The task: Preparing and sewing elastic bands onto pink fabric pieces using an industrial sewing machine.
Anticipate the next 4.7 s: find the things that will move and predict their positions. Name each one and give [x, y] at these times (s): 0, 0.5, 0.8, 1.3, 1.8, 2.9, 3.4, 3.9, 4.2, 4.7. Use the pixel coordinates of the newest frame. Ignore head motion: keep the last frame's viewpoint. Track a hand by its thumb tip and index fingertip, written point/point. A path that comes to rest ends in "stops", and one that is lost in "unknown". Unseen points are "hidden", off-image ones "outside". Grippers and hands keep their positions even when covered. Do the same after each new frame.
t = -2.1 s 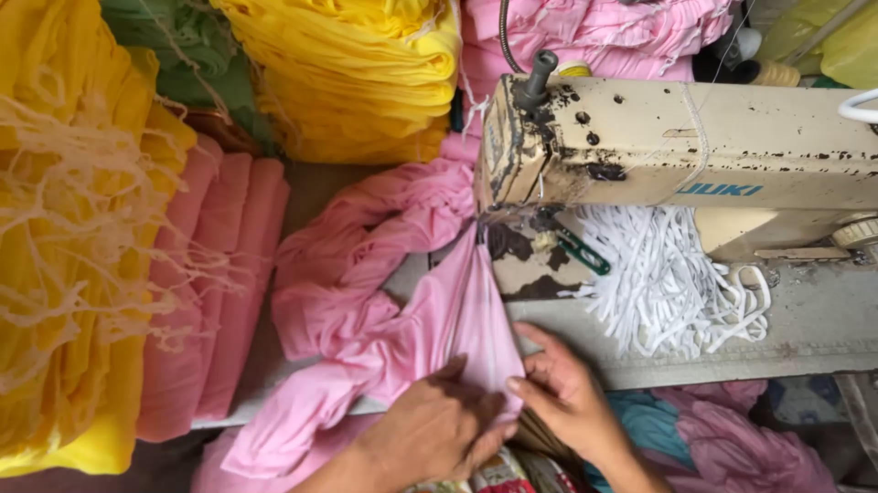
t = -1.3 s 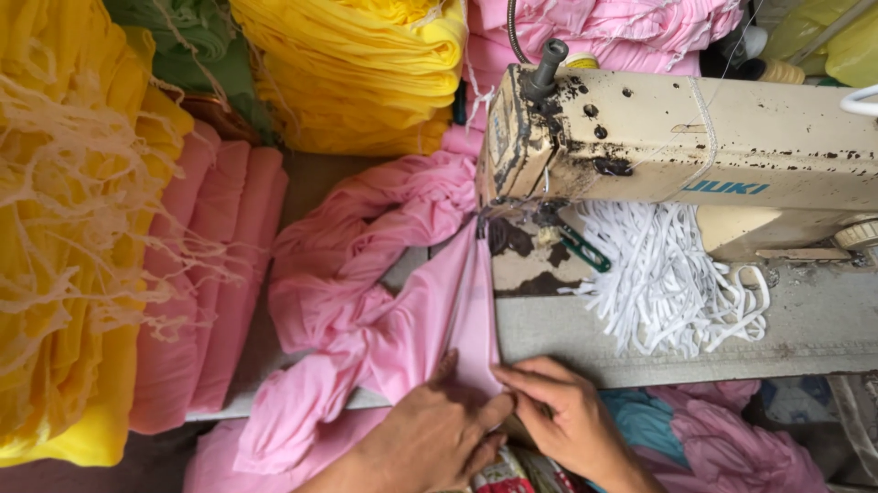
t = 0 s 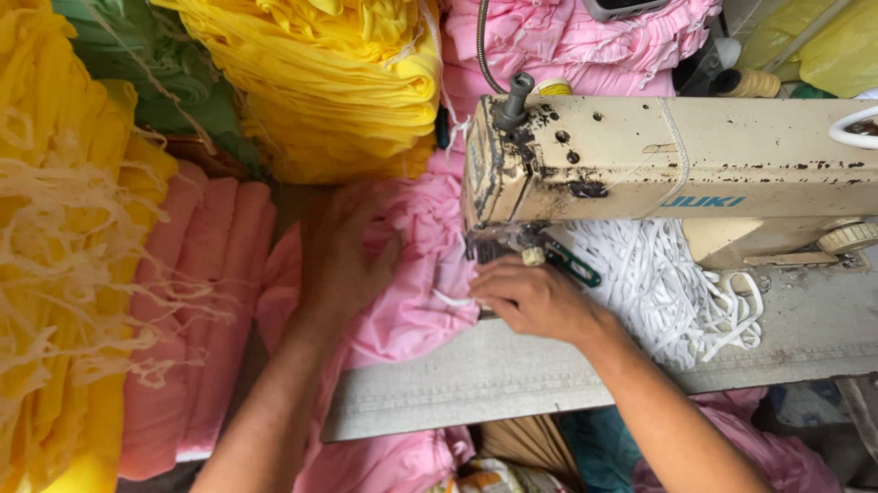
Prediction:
pink fabric piece: [377, 226] [316, 263] [535, 405] [762, 476] [753, 465] stops
pink fabric piece: [398, 315] [406, 329] [406, 329] [422, 322] [405, 315] [374, 362] [382, 319] [393, 286] [376, 299] [375, 315]
left hand: [402, 241]/[400, 193] [336, 314]/[295, 304] outside/[546, 416] [399, 320]/[430, 303] [429, 334]/[426, 317] [484, 456]/[451, 444] [456, 344]/[481, 320] [418, 286]/[424, 281] [434, 375]/[430, 361] [471, 364]/[463, 356]
right hand: [478, 301]/[470, 299] [485, 403]/[479, 342] [687, 436]/[593, 330] [806, 466]/[824, 469] [449, 352]/[445, 287] [502, 419]/[499, 423] [493, 387]/[478, 386] [477, 288]/[464, 282] [466, 330]/[459, 313] [492, 407]/[493, 425]

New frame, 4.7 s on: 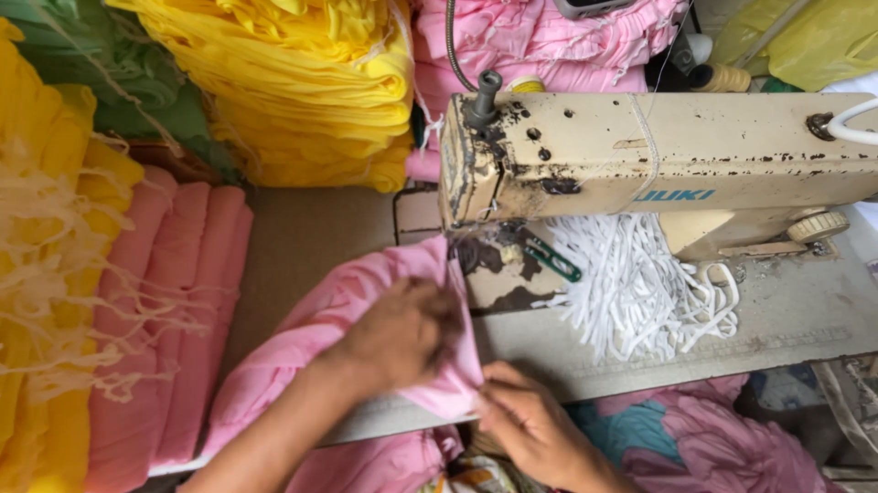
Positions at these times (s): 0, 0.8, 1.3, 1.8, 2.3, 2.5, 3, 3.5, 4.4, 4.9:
pink fabric piece: [357, 315] [351, 335] [352, 306] [361, 336] [356, 348] [358, 350] [356, 346] [344, 298] [353, 329] [350, 304]
left hand: [456, 361]/[448, 354] [458, 363]/[437, 350] [442, 328]/[446, 315] outside/[440, 465] [439, 340]/[495, 303] [457, 353]/[486, 313] [449, 349]/[467, 312] [415, 313]/[447, 294] [448, 346]/[468, 319] [431, 342]/[468, 305]
right hand: [477, 403]/[480, 421] [474, 420]/[464, 419] [470, 350]/[455, 353] [473, 388]/[457, 363] [468, 441]/[474, 435] [466, 444]/[473, 438] [466, 431]/[471, 421] [460, 338]/[465, 330] [474, 423]/[468, 412] [470, 379]/[459, 372]

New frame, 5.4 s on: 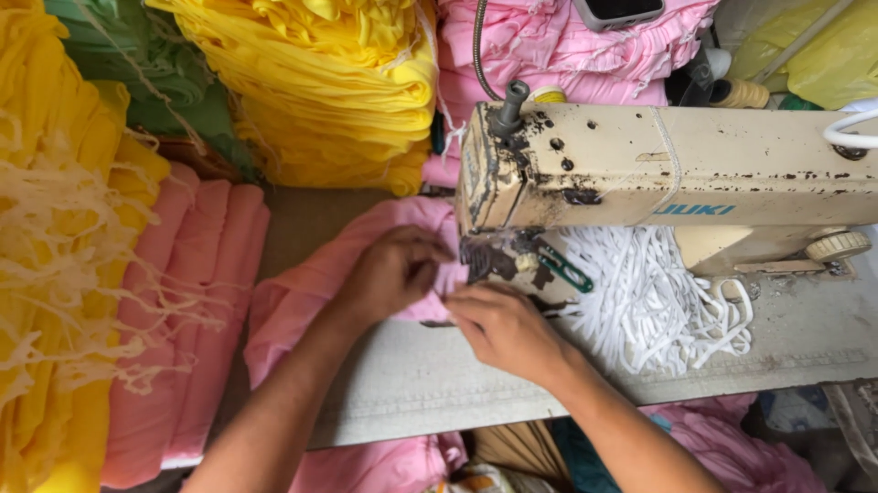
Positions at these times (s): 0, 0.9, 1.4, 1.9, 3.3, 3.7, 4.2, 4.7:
pink fabric piece: [350, 267] [350, 234] stops
pink fabric piece: hidden [374, 457] [368, 464] outside [465, 370] [464, 380] stops
white elastic band: hidden hidden hidden hidden [583, 267] [489, 397] [420, 368] [471, 426]
left hand: [437, 269]/[452, 261] [421, 488]/[416, 471] outside outside [445, 306]/[446, 281] [428, 433]/[450, 415] [258, 408]/[254, 404] [409, 396]/[412, 363]
right hand: [453, 317]/[436, 307] [442, 489]/[435, 445] [439, 465]/[448, 458] outside [554, 263]/[552, 258] [541, 387]/[525, 378] [586, 354]/[586, 337] [546, 360]/[535, 347]

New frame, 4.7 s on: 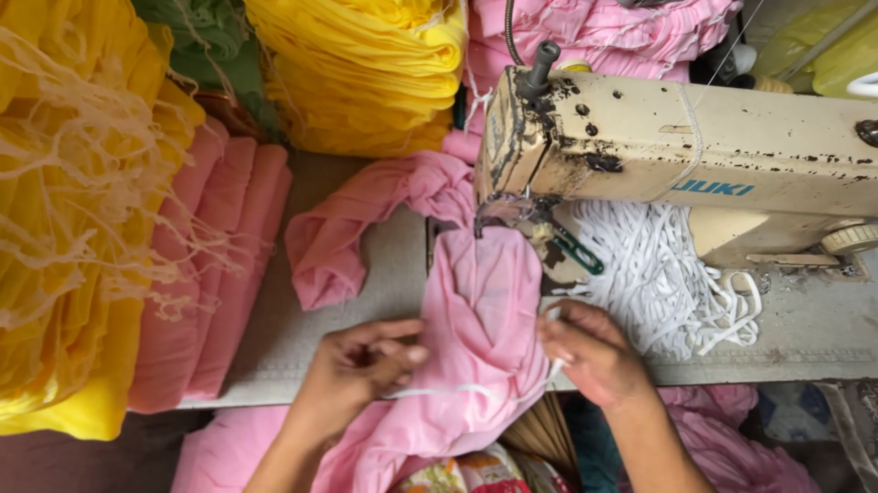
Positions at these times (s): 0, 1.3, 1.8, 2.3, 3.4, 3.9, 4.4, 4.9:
pink fabric piece: [466, 349] [479, 352] [483, 351] [485, 345] [481, 349] [486, 351] [429, 335] [431, 331]
white elastic band: [473, 390] [480, 257] [479, 251] [479, 250] [467, 228] [474, 232] [485, 259] [486, 266]
green thread snips: [575, 249] [575, 249] [575, 249] [575, 249] [575, 249] [575, 249] [575, 247] [526, 246]
left hand: [415, 356]/[419, 327] [474, 254]/[473, 250] [472, 254]/[464, 241] [467, 255]/[476, 248] [508, 261]/[496, 217] [519, 279]/[499, 227] [476, 266]/[483, 249] [474, 265]/[491, 253]
right hand: [551, 333]/[541, 320] [492, 263]/[490, 255] [485, 257]/[489, 241] [510, 261]/[490, 265] [689, 253]/[701, 252] [769, 260]/[768, 261] [566, 243]/[567, 229] [517, 256]/[535, 246]

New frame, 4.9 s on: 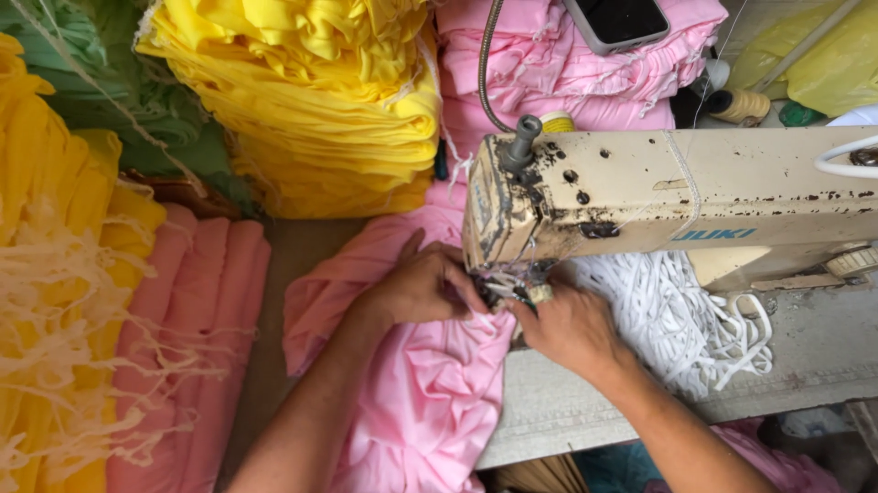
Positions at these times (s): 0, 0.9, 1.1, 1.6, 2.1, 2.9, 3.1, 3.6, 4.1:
pink fabric piece: [432, 383] [442, 406] [437, 417] [437, 392] [374, 395] [382, 409] [374, 398] [378, 370] [387, 342]
white elastic band: [483, 319] [483, 319] [477, 318] [462, 315] [458, 290] [448, 366] [443, 318] [455, 294] [442, 271]
green thread snips: [521, 292] [559, 290] [587, 293] [592, 300] stops
left hand: [469, 319]/[486, 304] [475, 319]/[475, 306] [472, 353]/[471, 330] [367, 454]/[383, 407] [466, 358]/[462, 309] outside/[497, 469] [481, 405]/[452, 409] [458, 350]/[482, 321] [422, 357]/[427, 329]
right hand: [513, 305]/[531, 291] [547, 300]/[559, 283] [568, 301]/[591, 257] [510, 385]/[507, 371] [484, 477]/[483, 469] [510, 463]/[481, 445] [499, 470]/[489, 466] [497, 401]/[483, 399] [478, 343]/[465, 320]

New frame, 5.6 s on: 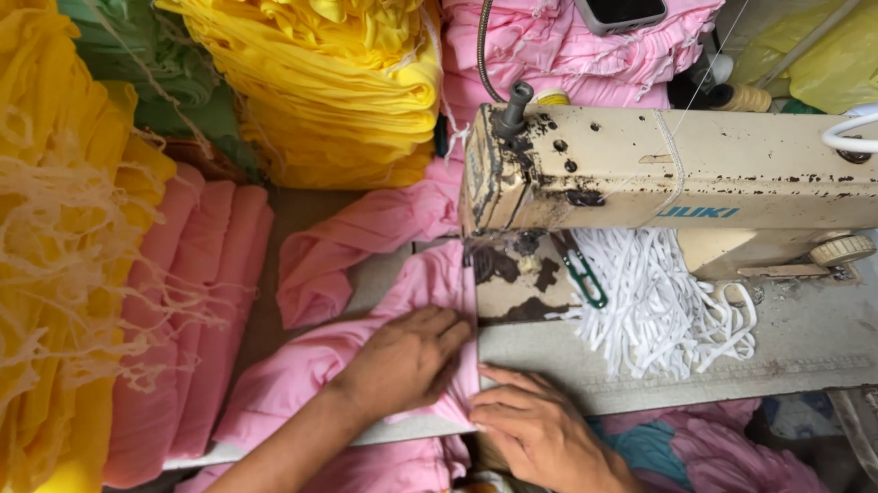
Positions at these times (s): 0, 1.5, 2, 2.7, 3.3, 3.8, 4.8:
pink fabric piece: [364, 349] [370, 338] [391, 356] [355, 331] [370, 300] [397, 360] [371, 326]
left hand: [458, 365]/[468, 339] [453, 353]/[465, 333] [484, 487]/[492, 425] [452, 334]/[477, 307] [441, 304]/[433, 310] [481, 476]/[499, 429] [455, 333]/[479, 303]
right hand: [484, 417]/[472, 418] [486, 405]/[481, 416] [495, 410]/[481, 378] [483, 361]/[472, 357] [433, 370]/[453, 356] [501, 405]/[492, 388] [486, 368]/[479, 367]

